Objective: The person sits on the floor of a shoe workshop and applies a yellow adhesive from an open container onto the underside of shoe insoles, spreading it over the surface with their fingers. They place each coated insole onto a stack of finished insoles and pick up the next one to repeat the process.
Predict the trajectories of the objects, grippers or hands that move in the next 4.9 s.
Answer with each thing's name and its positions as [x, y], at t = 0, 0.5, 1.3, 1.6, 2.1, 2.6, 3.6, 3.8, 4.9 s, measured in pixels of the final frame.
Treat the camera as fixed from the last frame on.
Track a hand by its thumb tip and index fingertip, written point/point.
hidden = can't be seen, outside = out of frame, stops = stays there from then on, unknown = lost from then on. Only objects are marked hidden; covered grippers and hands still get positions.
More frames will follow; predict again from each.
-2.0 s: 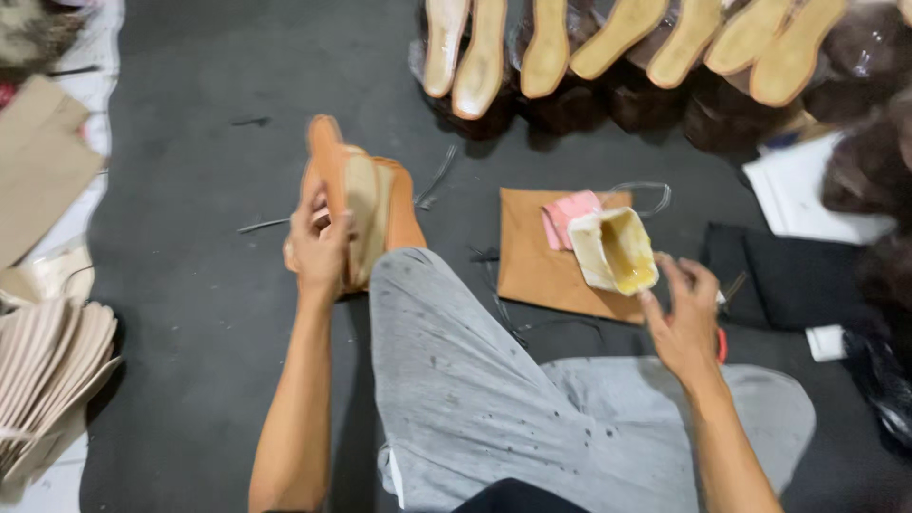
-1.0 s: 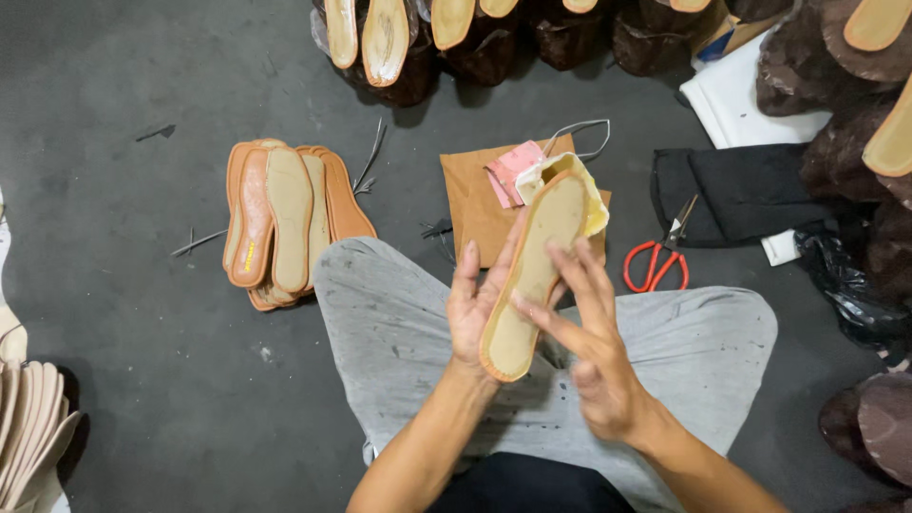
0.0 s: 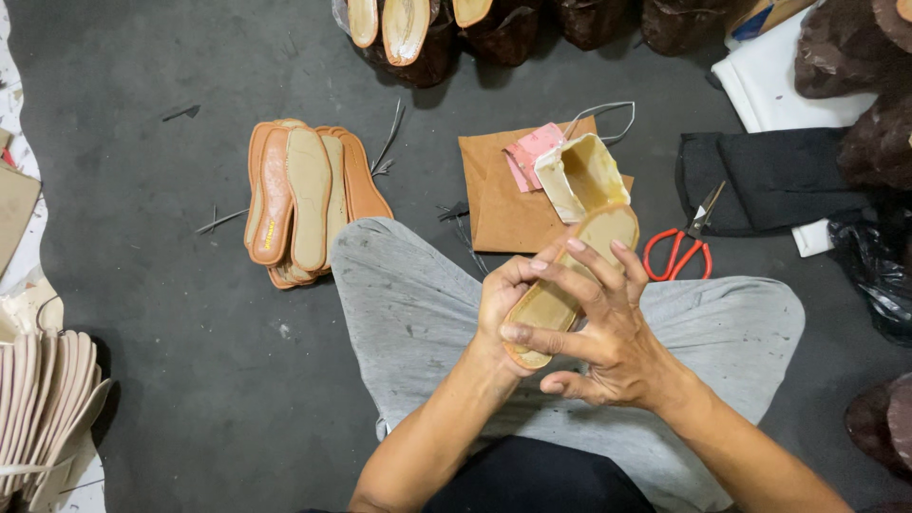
tan insole with orange rim, rounded toe: [567, 288] [544, 285] [533, 339] [521, 326] [495, 293] [478, 302] [546, 266] [545, 264] [517, 257]
left hand: [538, 268]/[581, 227] [480, 228]/[546, 216] [526, 300]/[547, 226] [478, 258]/[543, 218] [441, 230]/[498, 194] [447, 275]/[482, 238] [472, 240]/[554, 211] [476, 239]/[549, 212] [445, 242]/[473, 194]
right hand: [538, 391]/[509, 337] [581, 332]/[639, 209] [604, 262]/[573, 208] [599, 268]/[544, 232] [553, 331]/[500, 316] [579, 203]/[591, 196] [541, 363]/[518, 287] [529, 387]/[503, 316] [534, 348]/[580, 238]

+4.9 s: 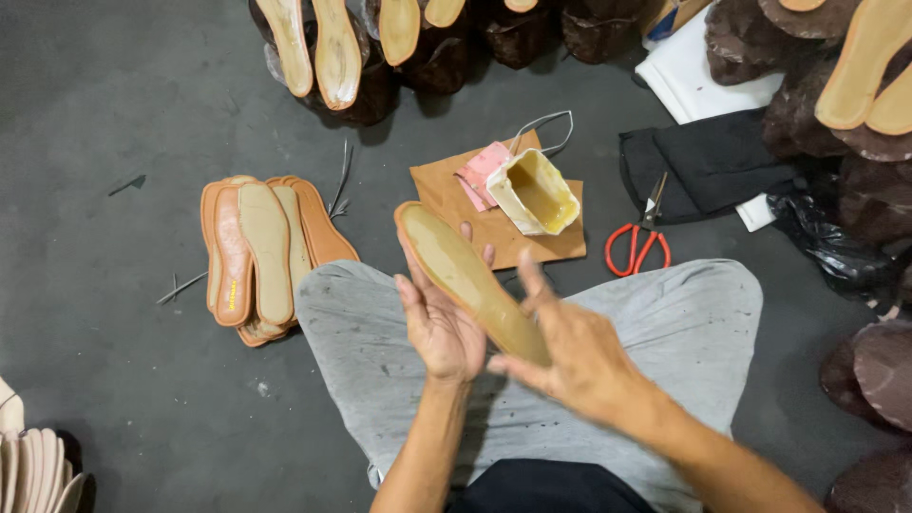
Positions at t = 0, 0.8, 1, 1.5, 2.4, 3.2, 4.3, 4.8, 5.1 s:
tan insole with orange rim, rounded toe: [473, 284] [502, 351] [498, 345] [476, 333] [504, 311] outside outside hidden hidden
tan insole with orange rim, squared toe: [266, 251] [266, 251] [266, 251] [266, 251] [266, 251] [266, 251] [266, 251] [265, 237] [265, 232]
left hand: [401, 281]/[422, 229] [448, 292]/[492, 243] [423, 289]/[487, 242] [399, 268]/[475, 225] [468, 262]/[477, 211] [765, 233]/[774, 211] [695, 248]/[697, 217] [273, 266]/[251, 251] [274, 262]/[234, 249]
right hand: [506, 370]/[530, 256] [535, 286]/[488, 243] [534, 282]/[477, 260] [535, 344]/[460, 339] [543, 298]/[554, 239] [663, 232]/[671, 204] [651, 219]/[652, 194] [622, 230]/[649, 196] [603, 232]/[627, 187]

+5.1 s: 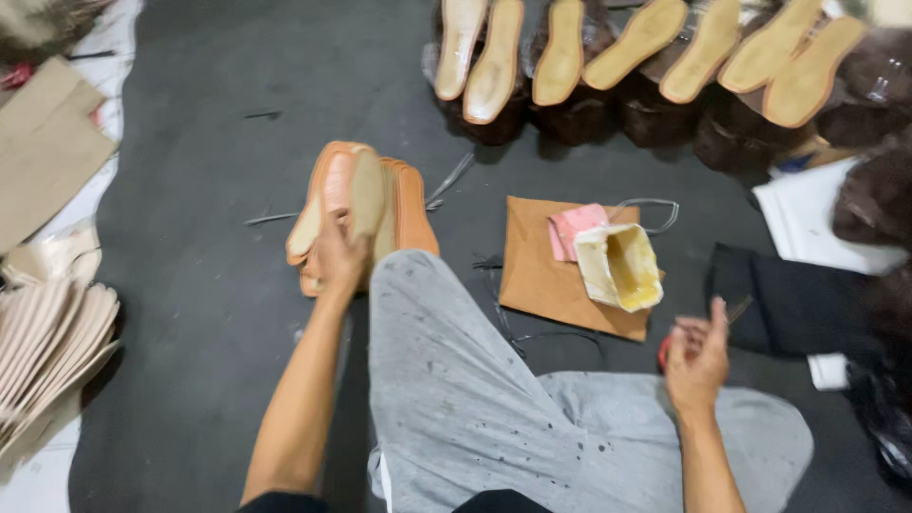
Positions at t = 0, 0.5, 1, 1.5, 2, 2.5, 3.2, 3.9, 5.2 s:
tan insole with orange rim, squared toe: [365, 200] [377, 279] [552, 316] [569, 319] [577, 327] [566, 363] [546, 396] [543, 390] [532, 343]
left hand: [367, 229]/[341, 204] [365, 285]/[392, 256] [502, 287]/[556, 264] [506, 286]/[585, 262] [530, 306]/[585, 284] [552, 324]/[594, 341] [539, 354]/[557, 294] [505, 318]/[582, 305] [493, 308]/[542, 291]
right hand: [678, 328]/[719, 296] [603, 281]/[628, 269] [656, 406]/[610, 342] [570, 462]/[560, 369] [555, 462]/[529, 391] [583, 444]/[608, 363] [630, 341]/[597, 282] [617, 341]/[578, 309] [629, 344]/[620, 308]

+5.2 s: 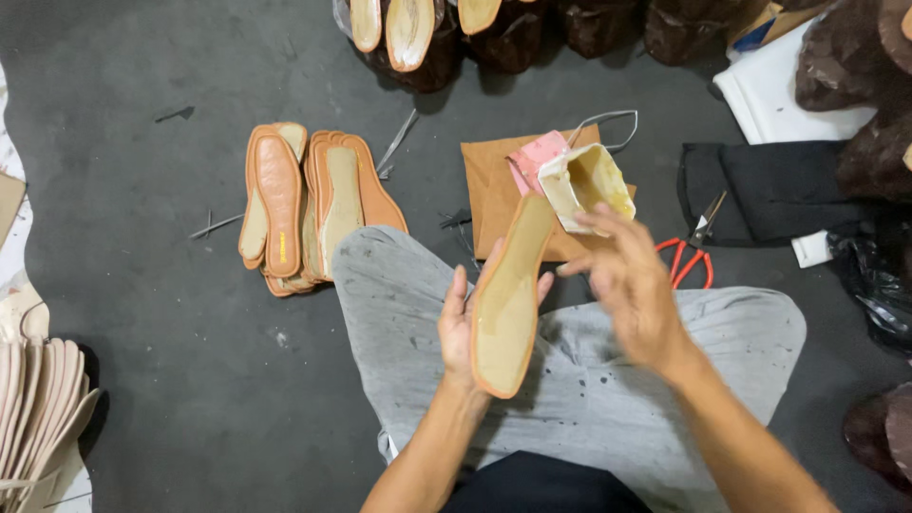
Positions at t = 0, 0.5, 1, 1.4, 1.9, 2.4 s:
tan insole with orange rim, squared toe: [512, 295] [544, 300] [543, 300] [523, 313] [496, 301] [533, 343]
left hand: [458, 271]/[506, 241] [455, 259]/[546, 234] [502, 282]/[544, 239] [495, 265]/[546, 275] [450, 264]/[488, 224] [511, 318]/[519, 233]
right hand: [602, 279]/[589, 241] [544, 374]/[520, 288] [524, 425]/[488, 366] [556, 386]/[542, 318] [562, 324]/[567, 250] [574, 268]/[545, 205]

